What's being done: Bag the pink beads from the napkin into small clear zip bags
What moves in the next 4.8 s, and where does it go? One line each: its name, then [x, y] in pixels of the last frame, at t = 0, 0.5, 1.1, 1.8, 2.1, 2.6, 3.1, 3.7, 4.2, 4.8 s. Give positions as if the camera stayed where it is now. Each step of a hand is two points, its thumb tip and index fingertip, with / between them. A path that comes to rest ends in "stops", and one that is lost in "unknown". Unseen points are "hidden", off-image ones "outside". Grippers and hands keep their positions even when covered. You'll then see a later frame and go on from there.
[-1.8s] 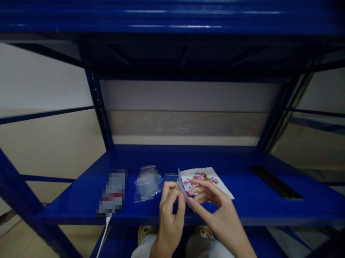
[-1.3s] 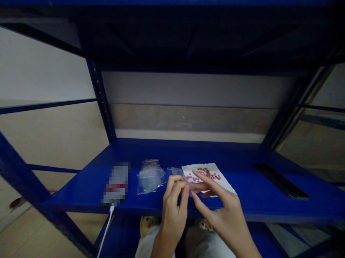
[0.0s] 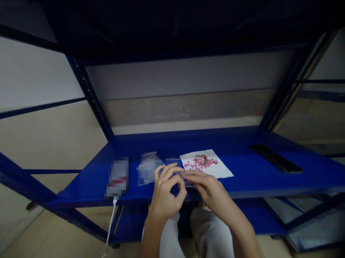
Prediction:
small clear zip bag: [179, 177] [181, 173] [181, 167] stops
pink bead: hidden hidden hidden hidden hidden hidden hidden [197, 164] [186, 165] hidden
left hand: [180, 182]/[185, 187] [183, 178]/[183, 162] [182, 171]/[182, 158] [185, 174]/[180, 170] [184, 174]/[180, 159] [183, 173]/[178, 160] [182, 172]/[178, 161] [185, 174]/[181, 163] [183, 173]/[180, 162] [183, 172]/[179, 167]
right hand: [192, 182]/[178, 175] [187, 177]/[183, 165] [204, 171]/[203, 169] [204, 168]/[204, 166] [193, 166]/[190, 162] [197, 163]/[192, 159] [203, 172]/[203, 172] [200, 166]/[199, 164] [190, 167]/[186, 163] [203, 171]/[203, 171]

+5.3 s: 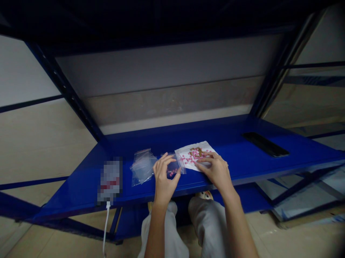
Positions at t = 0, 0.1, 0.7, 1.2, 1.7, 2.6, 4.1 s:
pink bead: hidden hidden [192, 157] [182, 160] hidden hidden hidden
right hand: [197, 163]/[198, 161] [197, 162]/[198, 161] [194, 159]/[194, 157] [186, 162]/[184, 160] [183, 165]/[180, 165] [206, 159]/[206, 158] [184, 164]/[181, 163]

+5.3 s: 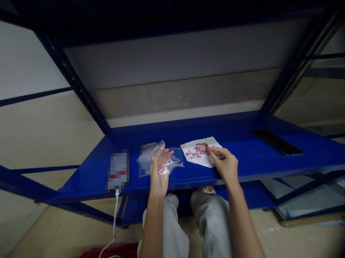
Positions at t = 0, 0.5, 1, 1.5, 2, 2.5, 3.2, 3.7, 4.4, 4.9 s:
small clear zip bag: [161, 160] [163, 157] [168, 158] [176, 159] stops
left hand: [152, 156]/[163, 147] [153, 154]/[163, 144] [162, 156]/[167, 150] [178, 160]/[181, 156] [182, 161]/[182, 163] [180, 161]/[182, 157] [178, 159]/[179, 155] [183, 161]/[180, 166] [180, 160]/[181, 159] [181, 160]/[183, 158]
right hand: [210, 151]/[208, 149] [210, 152]/[208, 150] [208, 153]/[209, 151] [208, 154]/[209, 154] [207, 151]/[207, 150] [187, 157]/[184, 156] [198, 152]/[196, 149] [206, 154]/[205, 150] stops

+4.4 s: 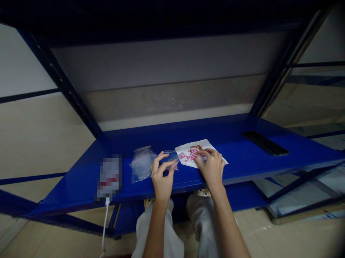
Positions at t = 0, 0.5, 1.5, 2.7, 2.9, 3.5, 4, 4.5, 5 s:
small clear zip bag: [170, 162] [171, 162] [173, 163] [173, 163] [174, 164] [172, 164] [171, 164] [173, 167] [173, 169]
left hand: [175, 163]/[176, 163] [175, 163]/[178, 162] [179, 165]/[178, 168] [179, 164]/[180, 166] [179, 166]/[179, 169] [175, 165]/[174, 172] [175, 164]/[174, 169] [177, 165]/[177, 162] [177, 166]/[181, 161]
right hand: [198, 157]/[199, 153] [198, 157]/[198, 153] [198, 156]/[198, 154] [198, 155]/[198, 154] [198, 155]/[198, 155] [197, 154]/[198, 155] [185, 163]/[185, 163] [185, 165]/[184, 165] [182, 164]/[180, 164]

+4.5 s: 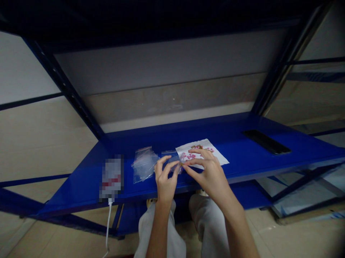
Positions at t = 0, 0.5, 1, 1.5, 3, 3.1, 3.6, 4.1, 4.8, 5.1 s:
small clear zip bag: [174, 167] [174, 169] [173, 172] [178, 173] [173, 170] [173, 170] [174, 173] stops
left hand: [177, 166]/[178, 162] [178, 166]/[181, 161] [166, 162]/[170, 157] [177, 165]/[174, 155] [168, 160]/[167, 161] [168, 161]/[167, 160] [168, 162]/[167, 166] [171, 163]/[170, 164] [173, 161]/[172, 164] [169, 161]/[170, 163]
right hand: [186, 165]/[185, 165] [183, 164]/[180, 164] [177, 161]/[177, 151] [179, 165]/[180, 152] [176, 157]/[175, 158] [177, 157]/[175, 158] [176, 159]/[176, 162] stops

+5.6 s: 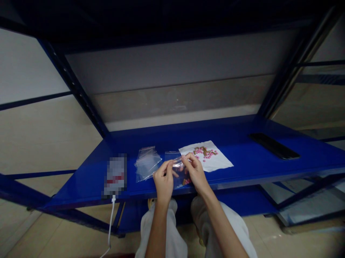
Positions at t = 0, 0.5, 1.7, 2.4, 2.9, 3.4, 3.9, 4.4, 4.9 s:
small clear zip bag: [180, 173] [175, 172] [171, 160] [171, 162] [171, 162] [171, 162] [171, 162] hidden hidden
small clear zip bag: hidden hidden [148, 161] [149, 161] [148, 163] [170, 160] [172, 164] [173, 161] [179, 159]
left hand: [172, 162]/[176, 162] [165, 160]/[168, 162] [149, 162]/[151, 157] [150, 165]/[148, 161] [151, 164]/[150, 160] [156, 162]/[164, 163] [160, 161]/[156, 155] [179, 167]/[177, 173] [183, 169]/[180, 175]
right hand: [182, 157]/[183, 164] [177, 163]/[176, 159] [178, 161]/[176, 156] [179, 162]/[177, 158] [181, 161]/[177, 158] [183, 156]/[179, 154] [183, 165]/[180, 156] [182, 164]/[182, 152] [181, 167]/[181, 156]

